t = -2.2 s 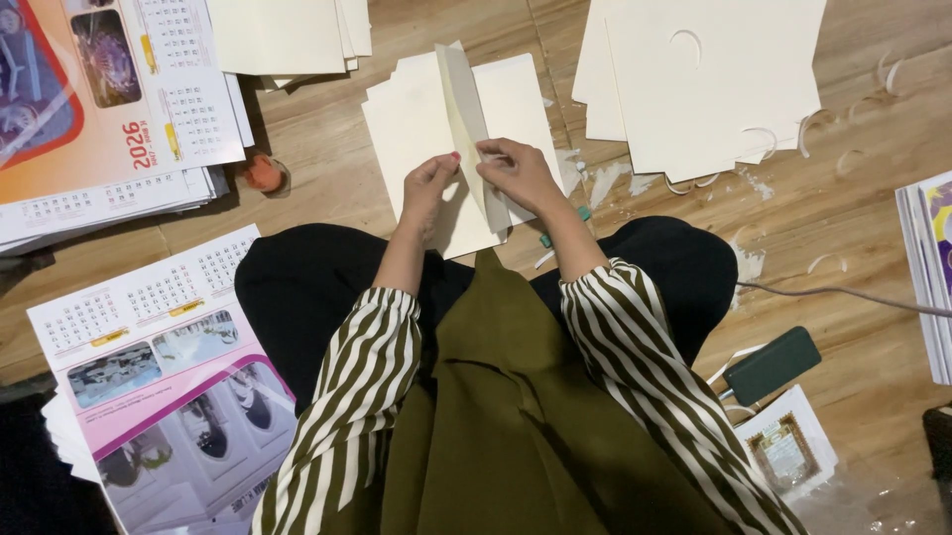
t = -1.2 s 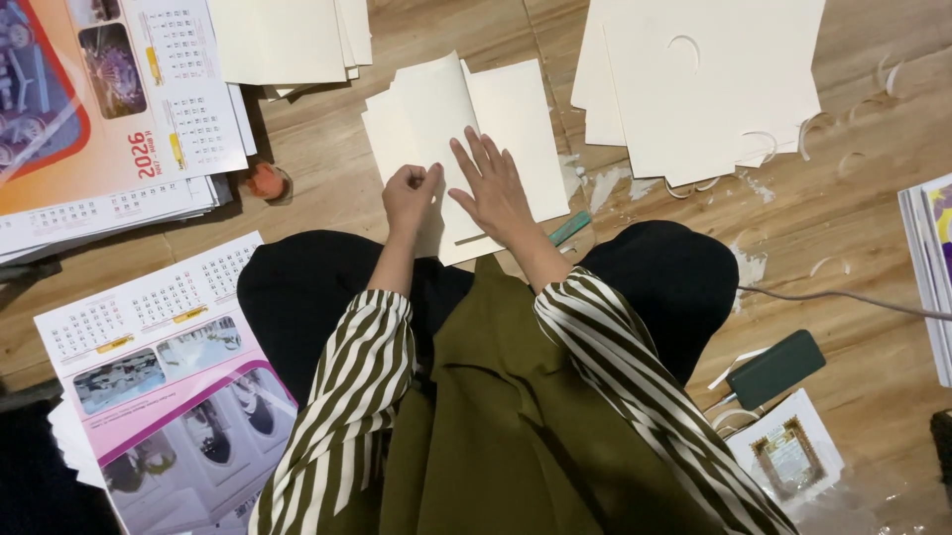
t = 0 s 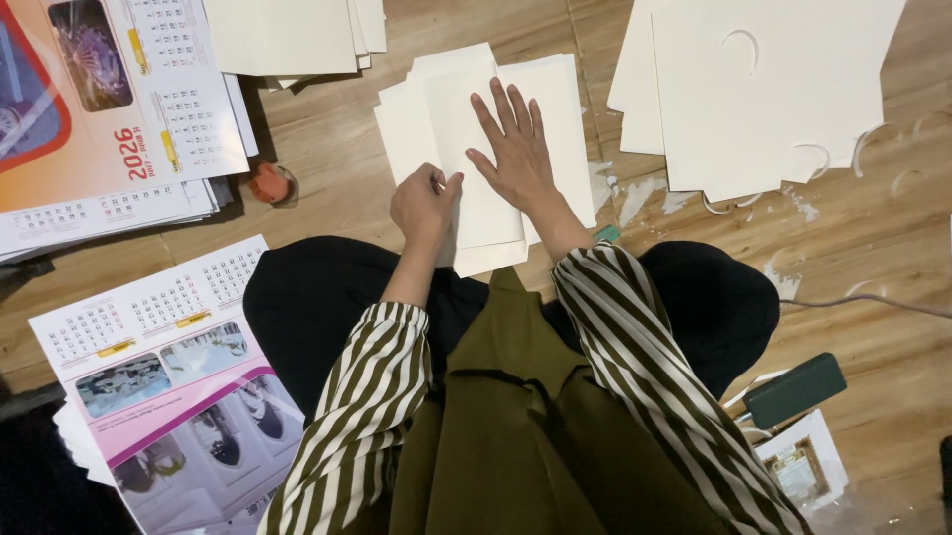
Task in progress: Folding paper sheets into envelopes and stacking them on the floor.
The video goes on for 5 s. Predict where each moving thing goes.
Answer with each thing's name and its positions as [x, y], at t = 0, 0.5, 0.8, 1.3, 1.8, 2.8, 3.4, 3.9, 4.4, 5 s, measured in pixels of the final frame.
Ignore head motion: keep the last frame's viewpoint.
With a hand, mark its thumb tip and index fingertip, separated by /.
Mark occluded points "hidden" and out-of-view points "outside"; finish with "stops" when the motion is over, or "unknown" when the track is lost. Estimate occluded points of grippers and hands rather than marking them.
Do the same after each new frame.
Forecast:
cream paper envelope sheet: [467, 158] [472, 175] [472, 175] [473, 174] [483, 194] [476, 191] [475, 174] [474, 164] stops
left hand: [458, 179]/[444, 194] [455, 185]/[442, 199] [454, 186]/[439, 199] [454, 187]/[441, 198] [464, 204]/[450, 214] [460, 205]/[443, 214] [462, 192]/[445, 202] stops
right hand: [468, 150]/[476, 96] [499, 225]/[487, 167] [504, 241]/[489, 176] [509, 250]/[496, 180] [501, 270]/[488, 208] [508, 274]/[510, 208] [467, 193]/[485, 126] [464, 151]/[482, 89] [464, 145]/[486, 81] [462, 143]/[489, 77]

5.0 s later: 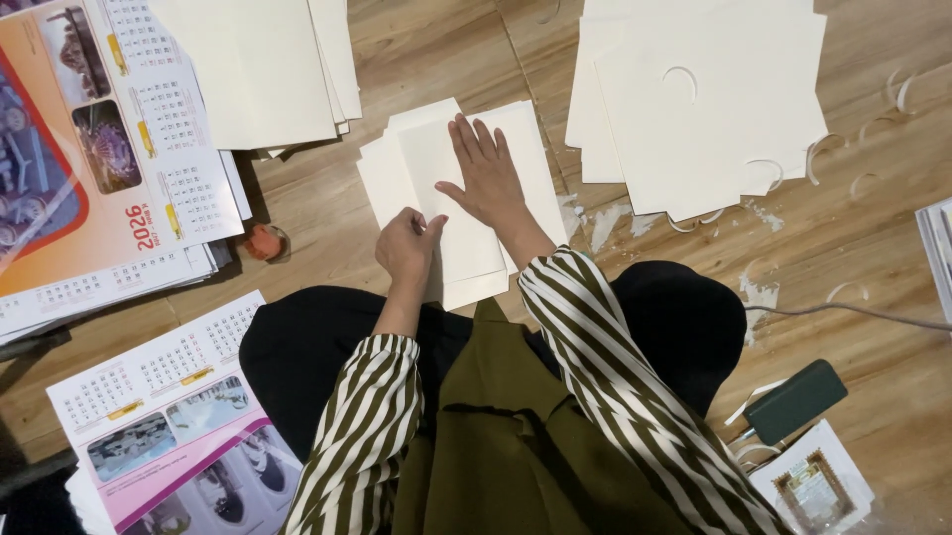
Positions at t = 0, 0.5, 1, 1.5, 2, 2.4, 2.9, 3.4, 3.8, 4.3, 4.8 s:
small green creasing tool: [576, 269] [576, 269] [576, 269] [576, 269] [576, 269] [576, 269] [576, 269] [576, 269] [576, 269] [576, 269] [515, 230]
left hand: [441, 221]/[426, 232] [439, 226]/[423, 236] [443, 215]/[427, 220] [441, 219]/[426, 222] [434, 216]/[426, 156] [442, 212]/[469, 181] [436, 224]/[474, 188] [458, 203]/[464, 171] [445, 211]/[466, 178] [455, 213]/[471, 184] [466, 235]/[463, 188]
right hand: [434, 182]/[454, 128] [441, 197]/[455, 148] [517, 250]/[492, 234] [537, 260]/[503, 252] [514, 260]/[518, 261] [495, 259]/[511, 253] [492, 232]/[509, 236] [480, 160]/[496, 165] [471, 135]/[488, 137] [558, 264]/[552, 254] [528, 239]/[518, 221]

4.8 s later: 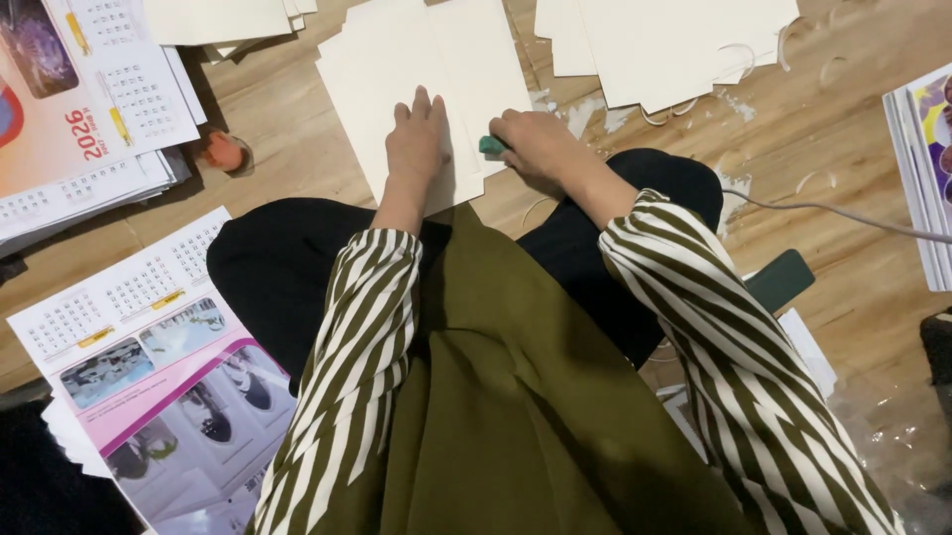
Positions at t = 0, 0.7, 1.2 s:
small green creasing tool: [494, 146] [433, 9] [427, 19]
right hand: [508, 155]/[497, 135] [466, 42]/[458, 33] [454, 47]/[451, 42]

